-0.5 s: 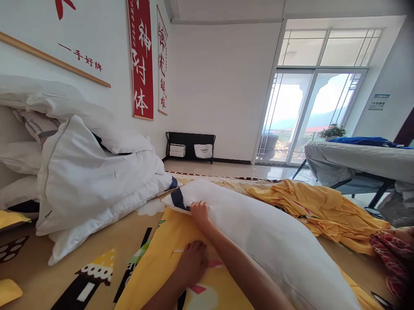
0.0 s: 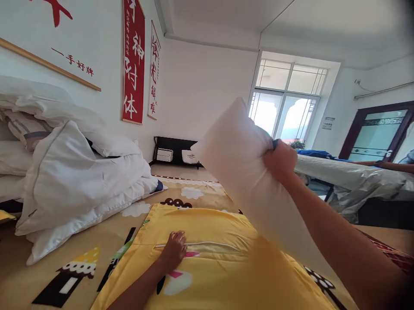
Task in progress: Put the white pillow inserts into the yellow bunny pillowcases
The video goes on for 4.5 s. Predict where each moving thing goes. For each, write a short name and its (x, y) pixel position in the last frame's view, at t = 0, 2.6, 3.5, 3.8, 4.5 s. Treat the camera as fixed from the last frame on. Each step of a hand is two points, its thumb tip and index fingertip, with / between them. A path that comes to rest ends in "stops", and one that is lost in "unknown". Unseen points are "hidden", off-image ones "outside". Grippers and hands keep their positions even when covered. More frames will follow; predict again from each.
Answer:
white pillow insert with navy trim: (259, 189) (279, 270) (272, 272) (270, 268) (293, 243)
left hand: (189, 247)/(192, 241) (215, 221)/(212, 212) (203, 234)/(197, 207) unknown
right hand: (271, 151)/(269, 151) (243, 277)/(231, 229) (220, 282)/(207, 239) (211, 285)/(207, 268) (254, 225)/(255, 217)

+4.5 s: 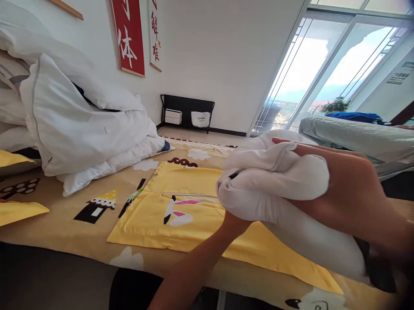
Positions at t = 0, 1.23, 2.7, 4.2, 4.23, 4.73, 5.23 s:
white pillow insert with navy trim: (301, 202) (267, 195) (260, 202) (263, 206) (263, 206) (257, 209) (261, 205)
yellow bunny pillowcase: (204, 215) (203, 223) hidden (173, 184) (173, 183) (173, 187) (181, 178)
left hand: (269, 213)/(237, 180) (187, 205)/(189, 200) unknown
right hand: (262, 181)/(264, 173) (196, 169)/(198, 166) (182, 199)/(185, 184) (200, 184)/(199, 187) (200, 185)/(199, 187) (202, 179)/(201, 170) (204, 180)/(206, 177)

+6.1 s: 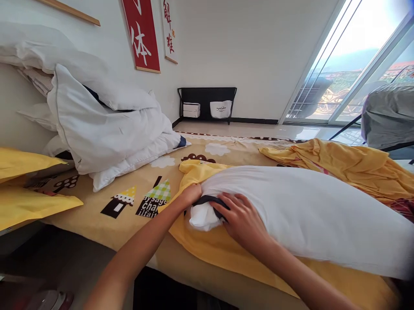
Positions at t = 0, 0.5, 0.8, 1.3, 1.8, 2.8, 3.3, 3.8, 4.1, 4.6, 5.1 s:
white pillow insert with navy trim: (301, 215) (311, 204) (318, 212) (308, 212) (312, 213) (326, 225) (320, 218) (320, 221) (313, 228) (329, 237) (332, 233)
yellow bunny pillowcase: (210, 241) (222, 242) (233, 242) (224, 242) (225, 241) (233, 249) (232, 258) (225, 243) (214, 235) (211, 235) (221, 234)
right hand: (223, 214)/(209, 205) (222, 187)/(216, 185) (220, 207)/(217, 201) (216, 203)/(207, 201) (208, 203)/(203, 201) (226, 209)/(223, 212) (276, 219)/(247, 215) (277, 237)/(254, 224) (247, 197)/(242, 183) (236, 215)/(226, 192) (224, 207)/(221, 197)

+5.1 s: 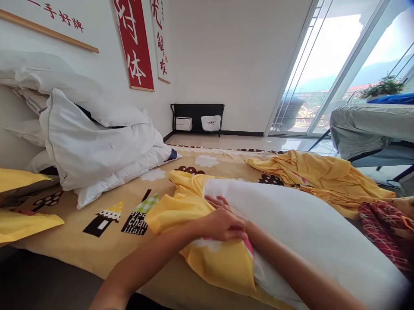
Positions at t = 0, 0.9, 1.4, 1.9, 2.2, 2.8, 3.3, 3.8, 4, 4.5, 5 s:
white pillow insert with navy trim: (301, 237) (274, 236) (277, 234) (282, 238) (294, 241) (299, 226) (295, 240) (315, 240) (316, 243) (329, 267) (292, 253)
yellow bunny pillowcase: (204, 245) (193, 236) (185, 240) (175, 244) (171, 242) (170, 176) (166, 174) (178, 179) (182, 183) (187, 202) (195, 205)
left hand: (244, 234)/(238, 236) (155, 223)/(152, 233) unknown
right hand: (209, 218)/(207, 208) (224, 189)/(226, 183) (234, 182)/(240, 184) (240, 182)/(250, 185) (244, 186)/(259, 192) (239, 174)/(242, 170) (253, 198)/(265, 195) (264, 184)/(262, 188) (268, 193)/(259, 171) (248, 202)/(232, 211) (224, 178)/(204, 169)

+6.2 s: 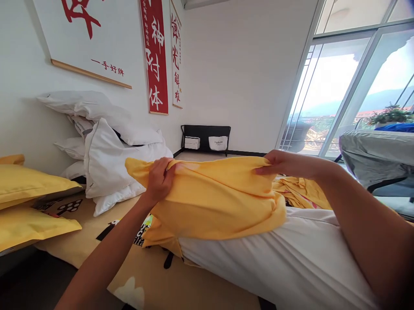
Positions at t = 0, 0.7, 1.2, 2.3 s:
white pillow insert with navy trim: (291, 254) (306, 247) (303, 239) (296, 246)
yellow bunny pillowcase: (207, 198) (198, 189) (205, 190) (198, 194)
left hand: (174, 166)/(176, 166) (244, 188)/(246, 187) (269, 175)/(270, 176) (246, 209)/(249, 214)

